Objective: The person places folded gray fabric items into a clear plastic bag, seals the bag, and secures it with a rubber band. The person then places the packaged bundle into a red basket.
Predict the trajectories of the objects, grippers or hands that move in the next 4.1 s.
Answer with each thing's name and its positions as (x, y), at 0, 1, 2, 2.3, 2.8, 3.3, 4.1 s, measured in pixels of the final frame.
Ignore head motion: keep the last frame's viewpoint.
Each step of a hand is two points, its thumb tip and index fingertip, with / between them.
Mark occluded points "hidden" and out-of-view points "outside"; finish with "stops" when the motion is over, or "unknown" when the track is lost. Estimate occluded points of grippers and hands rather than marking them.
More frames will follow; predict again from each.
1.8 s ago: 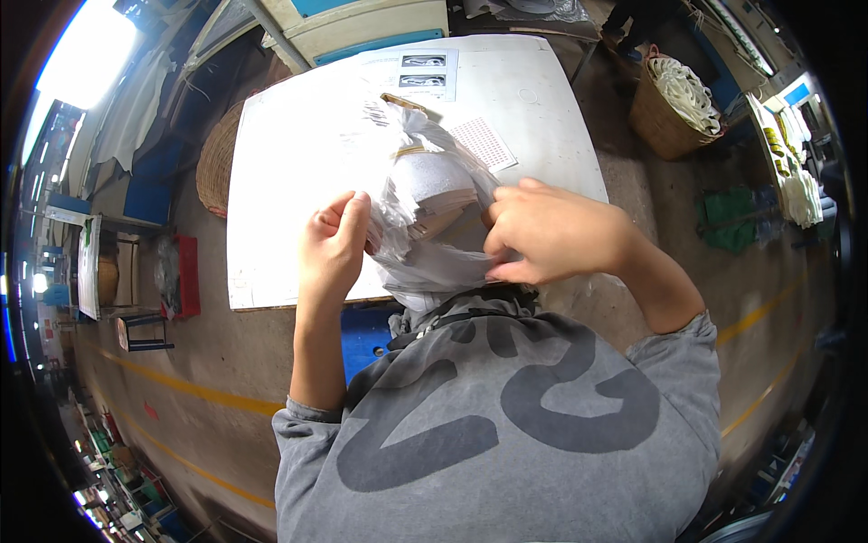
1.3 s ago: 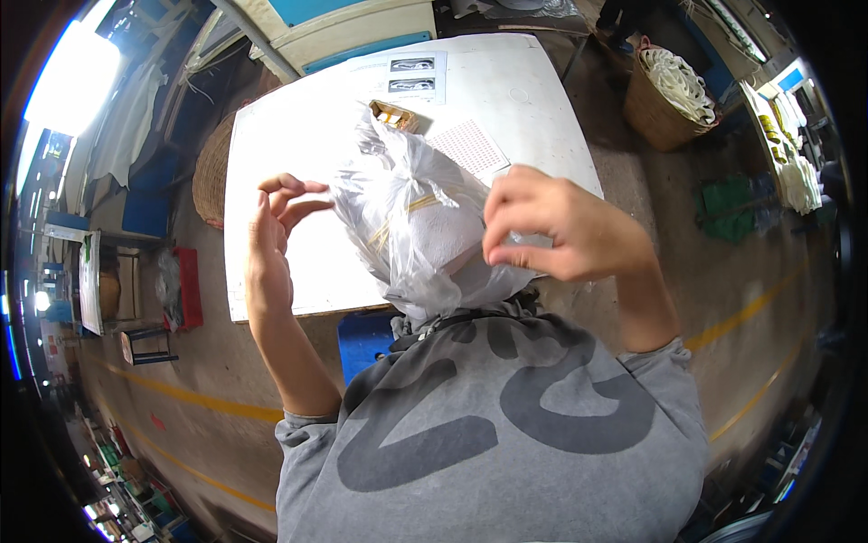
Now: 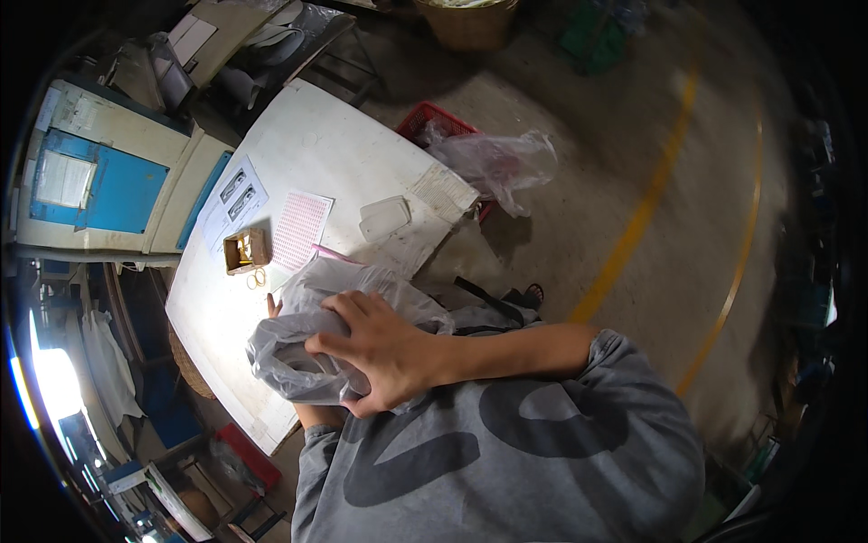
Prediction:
bagged bundle of gray fabric pieces: (339, 326) (568, 235) (638, 153) (624, 142) (582, 122) (523, 120) (511, 108)
large clear plastic bag: (495, 163) (495, 163) (495, 163) (495, 163) (488, 146) (466, 131) (456, 153)
left hand: (292, 347)/(304, 344) (508, 219)/(505, 221) (571, 189)/(567, 192) (545, 167)/(536, 170) (482, 136)/(491, 131) (495, 154)/(502, 140) (479, 175)/(473, 179)
right hand: (351, 395)/(313, 344) (627, 229)/(627, 160) (651, 156)/(667, 141) (639, 144)/(649, 127) (613, 132)/(606, 105) (558, 125)/(528, 105) (513, 97)/(520, 81)

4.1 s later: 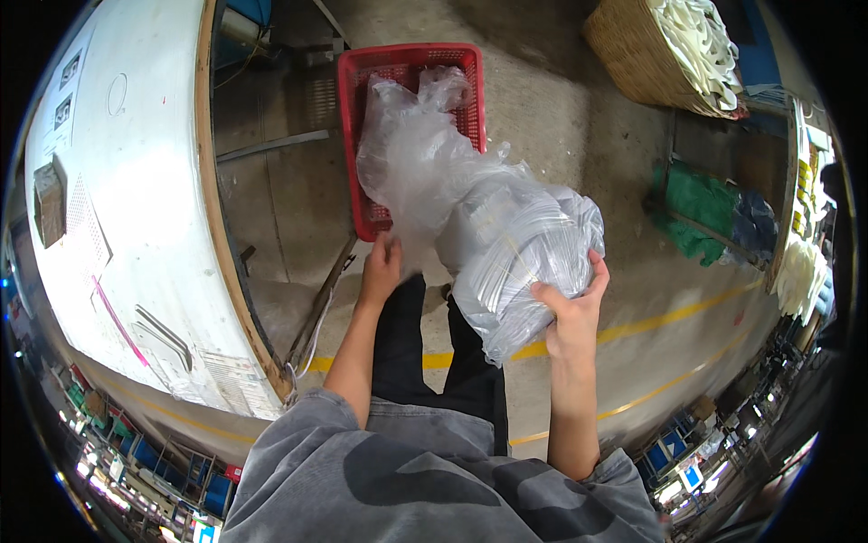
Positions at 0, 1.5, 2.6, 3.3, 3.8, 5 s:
bagged bundle of gray fabric pieces: (522, 258) (411, 185) (390, 146) (383, 144) (379, 127) (474, 195)
large clear plastic bag: (418, 170) (382, 148) (397, 135) (393, 137) (413, 161) (470, 242)
left hand: (399, 242)/(394, 228) (328, 201)/(322, 187) (377, 196)/(343, 160) (361, 188)/(332, 151) (376, 168)/(348, 133) (446, 188)/(423, 199)
right hand: (536, 284)/(583, 249) (430, 210)/(448, 199) (419, 177)/(416, 183) (411, 164)/(410, 167) (447, 229)/(446, 233) (527, 321)/(520, 335)

